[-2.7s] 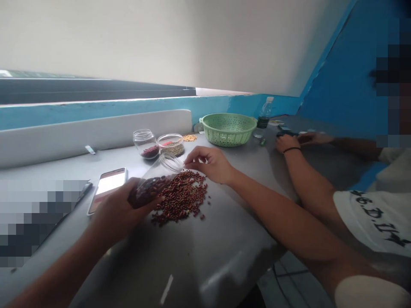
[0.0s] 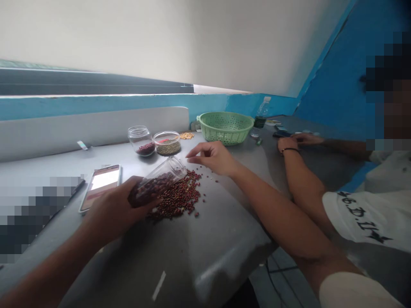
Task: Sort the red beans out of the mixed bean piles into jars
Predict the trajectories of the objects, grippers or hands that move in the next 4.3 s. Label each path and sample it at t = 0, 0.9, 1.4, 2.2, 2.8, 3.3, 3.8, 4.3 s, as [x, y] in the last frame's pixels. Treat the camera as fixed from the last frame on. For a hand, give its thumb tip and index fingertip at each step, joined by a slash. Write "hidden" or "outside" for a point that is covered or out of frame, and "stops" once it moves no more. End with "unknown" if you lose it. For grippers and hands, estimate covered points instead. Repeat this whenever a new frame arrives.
clear plastic jar of large red beans: [157, 182] [163, 186] [139, 171] [142, 171] [142, 173] [149, 182] [125, 165] [129, 168]
left hand: [158, 197]/[146, 187] [159, 201]/[149, 190] [147, 189]/[137, 180] [149, 190]/[136, 182] [149, 191]/[135, 181] [147, 196]/[137, 183] [133, 184]/[113, 184] [135, 186]/[114, 186]
right hand: [187, 163]/[186, 162] [180, 171]/[181, 169] [174, 188]/[167, 183] [175, 179]/[171, 179] [169, 167]/[167, 167] [159, 177]/[162, 167] [157, 203]/[152, 199] [156, 199]/[159, 201]

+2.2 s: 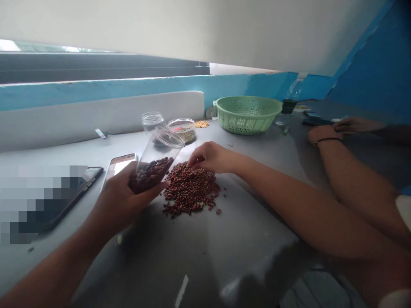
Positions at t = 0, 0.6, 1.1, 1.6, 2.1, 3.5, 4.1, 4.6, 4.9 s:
clear plastic jar of large red beans: [157, 160] [157, 162] [164, 172] [139, 153] [143, 156] [151, 164] [142, 160] [133, 157] [133, 157]
left hand: [165, 182]/[151, 172] [165, 183]/[150, 170] [163, 187]/[152, 173] [148, 174]/[127, 173] [150, 177]/[128, 176] [153, 182]/[139, 167] [146, 177]/[132, 166] [138, 173]/[122, 165] [136, 173]/[120, 163]
right hand: [192, 170]/[187, 170] [186, 157]/[184, 157] [178, 168]/[179, 155] [174, 196]/[168, 191] [173, 191]/[175, 193] [184, 173]/[184, 175] [171, 129]/[169, 133] [181, 168]/[177, 167] [177, 160]/[172, 163]

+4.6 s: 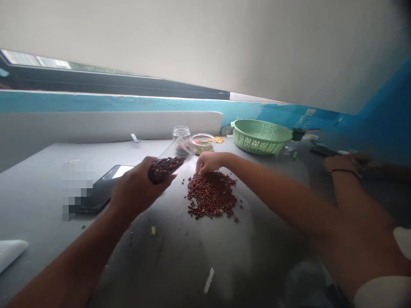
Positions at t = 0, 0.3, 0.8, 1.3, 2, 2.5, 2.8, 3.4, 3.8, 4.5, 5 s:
clear plastic jar of large red beans: [170, 162] [169, 162] [170, 161] [184, 175] [177, 166] [177, 168] [178, 172] [184, 177] [176, 169] [179, 171] [179, 173]
left hand: [173, 175]/[160, 167] [171, 175]/[158, 166] [171, 175]/[157, 166] [180, 186]/[171, 170] [179, 180]/[165, 166] [178, 182]/[166, 168] [178, 183]/[168, 167] [182, 189]/[174, 171] [177, 181]/[165, 167] [180, 184]/[167, 166] [180, 185]/[168, 167]
right hand: [201, 177]/[197, 176] [199, 169]/[193, 171] [192, 170]/[191, 172] [202, 170]/[200, 167] [208, 197]/[203, 196] [206, 192]/[205, 192] [210, 178]/[207, 177] [207, 171]/[206, 171] [220, 210]/[214, 202] [222, 223]/[210, 219] [221, 215]/[214, 220]

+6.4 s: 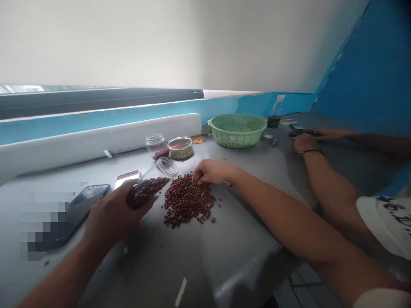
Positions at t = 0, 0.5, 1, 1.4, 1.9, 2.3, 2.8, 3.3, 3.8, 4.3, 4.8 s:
clear plastic jar of large red beans: [152, 183] [153, 184] [152, 185] [153, 185] [156, 183] [156, 185] [159, 186] [157, 185] [149, 180] [151, 182] [152, 183]
left hand: [151, 195]/[141, 179] [152, 195]/[141, 179] [153, 195]/[143, 180] [152, 195]/[140, 178] [155, 195]/[141, 179] [155, 197]/[143, 179] [156, 201]/[149, 186] [152, 197]/[142, 180] [149, 193]/[135, 181] [149, 194]/[138, 182] [151, 196]/[140, 181]
right hand: [200, 185]/[193, 184] [202, 185]/[196, 184] [194, 179]/[191, 179] [252, 109]/[248, 112] [213, 229]/[212, 220] [219, 214]/[216, 215] [205, 200]/[205, 205] [174, 168]/[177, 169] [184, 193]/[180, 192] [190, 191]/[183, 192] [187, 192]/[185, 194]

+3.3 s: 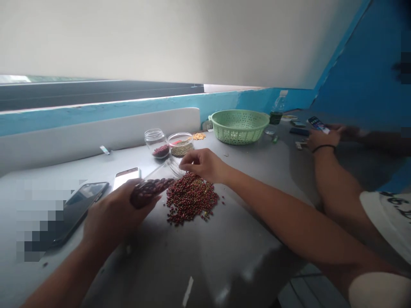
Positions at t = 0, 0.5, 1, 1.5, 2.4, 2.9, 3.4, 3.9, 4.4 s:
clear plastic jar of large red beans: [158, 182] [150, 177] [152, 179] [154, 180] [139, 171] [148, 174] [156, 178] stops
left hand: [154, 194]/[142, 177] [150, 190]/[135, 178] [151, 192]/[138, 179] [153, 193]/[140, 177] [146, 183]/[126, 176] [149, 189]/[134, 178] [155, 193]/[140, 175] stops
right hand: [177, 164]/[179, 166] [186, 189]/[182, 188] [192, 187]/[185, 189] [190, 189]/[187, 191] [167, 193]/[166, 189] [166, 196]/[168, 196] [180, 153]/[178, 156] [193, 182]/[190, 180] [188, 217]/[183, 219]

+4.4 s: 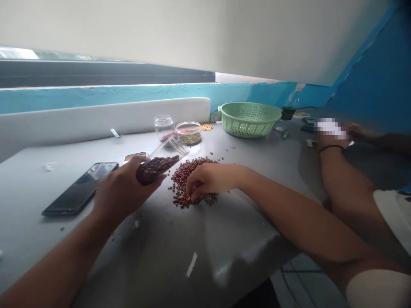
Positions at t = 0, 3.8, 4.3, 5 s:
clear plastic jar of large red beans: [162, 161] hidden [139, 155] [139, 155]
smartphone with bright white screen: hidden [201, 151] [193, 165] [193, 166]
right hand: [193, 200]/[188, 202] [196, 145]/[202, 142] [199, 142]/[193, 146] [191, 152]/[192, 148]

